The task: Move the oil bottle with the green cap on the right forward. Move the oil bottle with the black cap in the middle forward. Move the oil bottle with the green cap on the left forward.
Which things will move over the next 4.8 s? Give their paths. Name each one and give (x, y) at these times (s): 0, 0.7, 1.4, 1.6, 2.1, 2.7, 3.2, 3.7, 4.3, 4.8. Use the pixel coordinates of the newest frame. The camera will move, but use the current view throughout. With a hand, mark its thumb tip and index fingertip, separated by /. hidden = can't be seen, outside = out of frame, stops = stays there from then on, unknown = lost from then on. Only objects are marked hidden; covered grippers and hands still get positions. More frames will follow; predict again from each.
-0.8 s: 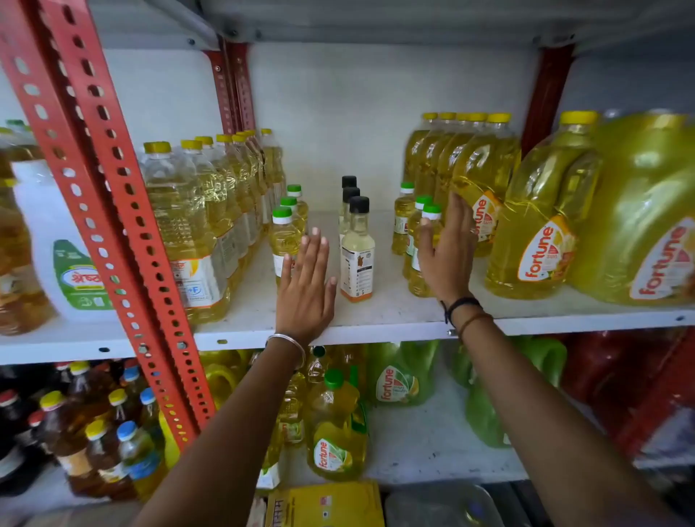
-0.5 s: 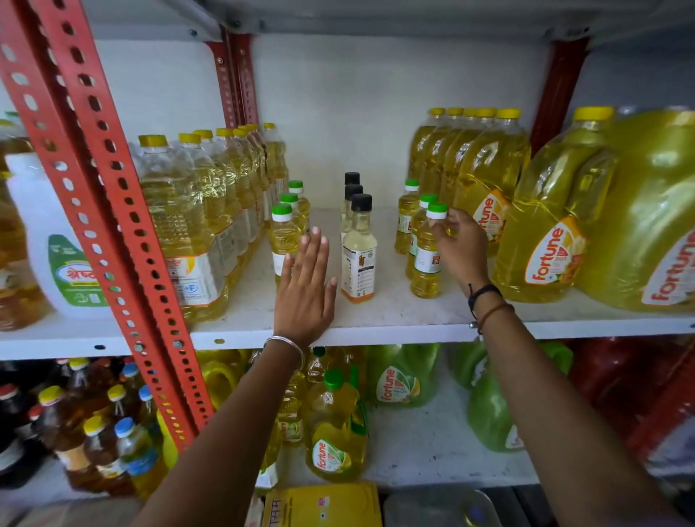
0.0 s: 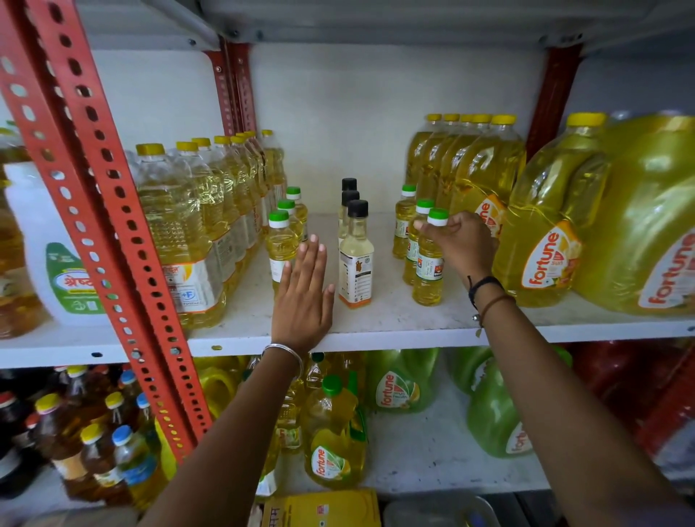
small oil bottle with green cap: (431, 259) (441, 271) stops
small oil bottle with black cap: (356, 258) (356, 258) (356, 258) (356, 258) (353, 258) (354, 260) (353, 260) (357, 273) stops
left hand: (330, 282)/(318, 244) (330, 283)/(320, 245) (319, 284)/(307, 248) (305, 288)/(293, 249) (302, 289)/(290, 249) (304, 290)/(294, 251) (304, 290)/(294, 251) (304, 290)/(294, 252) (305, 290)/(293, 252) (266, 276)/(252, 234)
right hand: (417, 217)/(441, 227) (431, 231)/(443, 241) (434, 231)/(470, 221) (409, 206)/(430, 195) (352, 231)/(358, 225) (338, 230)/(366, 231) (345, 223)/(357, 232) (349, 235)/(362, 245) (350, 237)/(360, 242) (367, 223)/(384, 213)

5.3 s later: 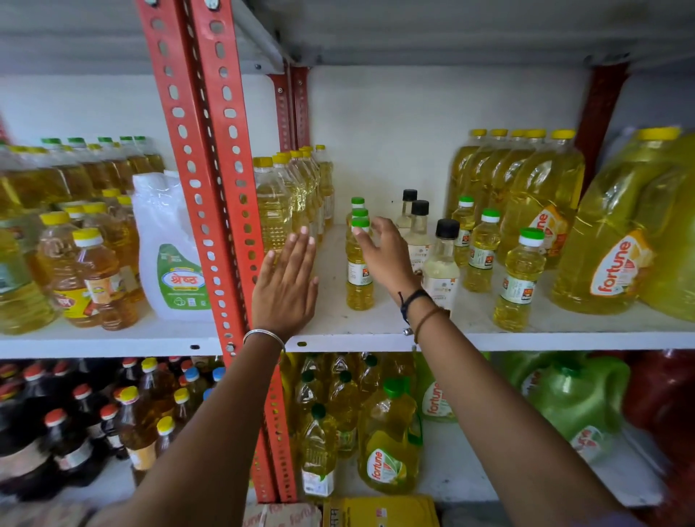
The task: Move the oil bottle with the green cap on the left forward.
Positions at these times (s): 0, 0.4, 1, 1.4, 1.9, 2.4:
small oil bottle with green cap: (359, 264) (357, 265) (356, 265) (357, 276) (360, 284) (361, 285)
right hand: (355, 229)/(363, 224) (351, 233)/(361, 238) (348, 232)/(357, 237) (350, 239)/(359, 244) (350, 244)/(362, 248) (353, 243)/(372, 243)

